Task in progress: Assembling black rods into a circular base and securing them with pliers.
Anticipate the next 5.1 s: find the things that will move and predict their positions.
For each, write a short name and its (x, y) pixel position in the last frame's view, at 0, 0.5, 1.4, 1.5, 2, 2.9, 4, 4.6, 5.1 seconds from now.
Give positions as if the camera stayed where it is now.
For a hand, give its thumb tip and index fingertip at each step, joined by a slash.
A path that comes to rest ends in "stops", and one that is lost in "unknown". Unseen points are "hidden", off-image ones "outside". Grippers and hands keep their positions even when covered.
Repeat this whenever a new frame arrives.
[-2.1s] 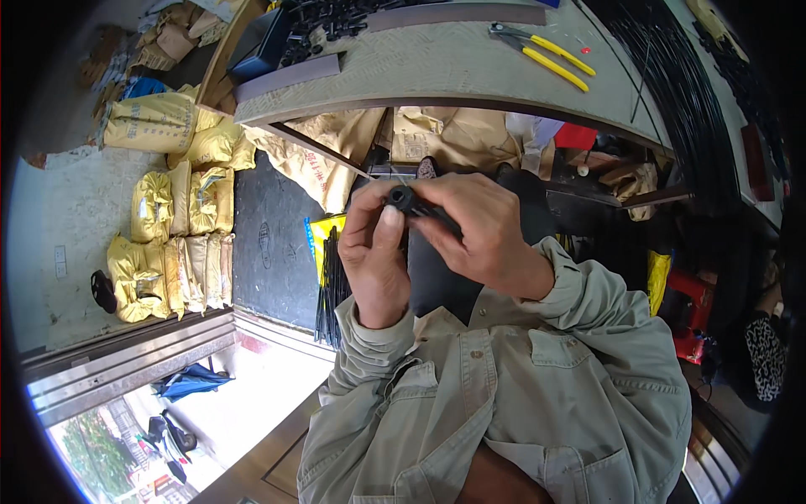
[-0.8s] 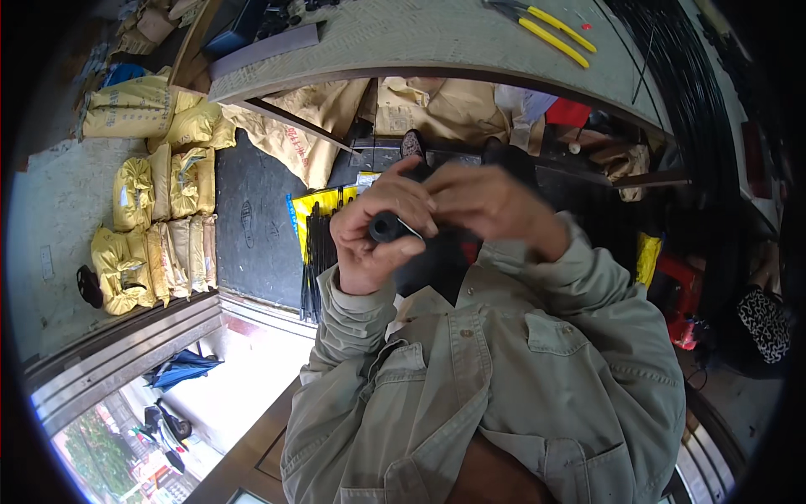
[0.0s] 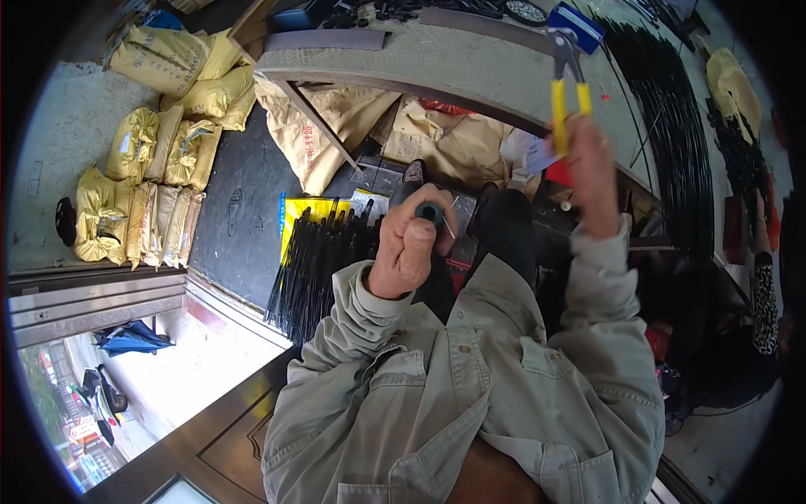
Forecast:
yellow-handled pliers: (569, 88) (533, 152) (506, 207) (505, 207) (525, 281) (531, 277) (554, 2) outside outside
black circular base with attached rods: (429, 214) (429, 213) (421, 206) (421, 205) (440, 271) (456, 262) (427, 194) (397, 177) (395, 182)
left hand: (420, 228)/(451, 229) (413, 221)/(452, 225) (416, 213)/(445, 192) (417, 210)/(444, 190) (456, 326)/(488, 247) (479, 314)/(500, 248) (412, 191)/(446, 179) (387, 174)/(423, 169) (386, 179)/(420, 172)
right hand: (569, 121)/(555, 133) (484, 209)/(486, 201) (533, 181)/(525, 161) (529, 188)/(525, 166) (558, 318)/(532, 282) (559, 310)/(529, 278) (538, 21)/(540, 19) (527, 17)/(534, 14) (531, 12)/(534, 8)

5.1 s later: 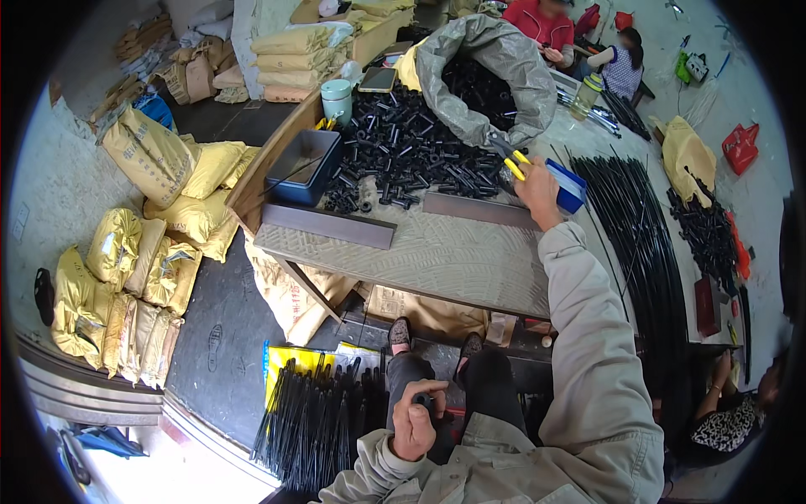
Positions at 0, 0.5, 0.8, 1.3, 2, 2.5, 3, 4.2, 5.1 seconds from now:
yellow-handled pliers: (513, 160) (536, 366) (553, 402) (531, 430) (542, 413) (514, 422) (516, 413) (522, 422) (507, 417)
black circular base with attached rods: (422, 401) (458, 395) (486, 427) (482, 435) (475, 445) (469, 440) (458, 441) (453, 445) (442, 439)
left hand: (418, 406)/(439, 383) (439, 402)/(470, 380) (478, 441)/(493, 408) (482, 455)/(500, 419) (468, 464)/(488, 425) (465, 451)/(478, 425) (457, 452)/(469, 424) (443, 463)/(467, 423) (430, 451)/(466, 408)
right hand: (518, 175)/(522, 169) (493, 395)/(495, 379) (508, 433)/(509, 417) (513, 437)/(516, 424) (497, 443)/(500, 431) (492, 436)/(494, 434) (470, 442)/(475, 435) (545, 412)/(539, 402) (535, 409)/(524, 392)

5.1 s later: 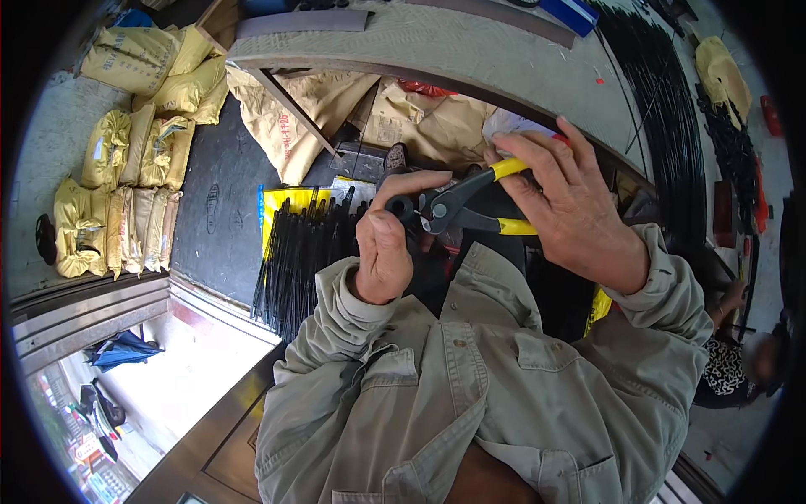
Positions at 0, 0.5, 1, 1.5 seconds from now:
yellow-handled pliers: (494, 202) (503, 212) (522, 227) (506, 211)
left hand: (375, 212)/(438, 177) (385, 229)/(437, 182) (383, 223)/(451, 199) (366, 208)/(411, 182)
right hand: (531, 198)/(515, 168) (546, 210)/(532, 182) (553, 248)/(535, 231) (535, 221)/(521, 201)

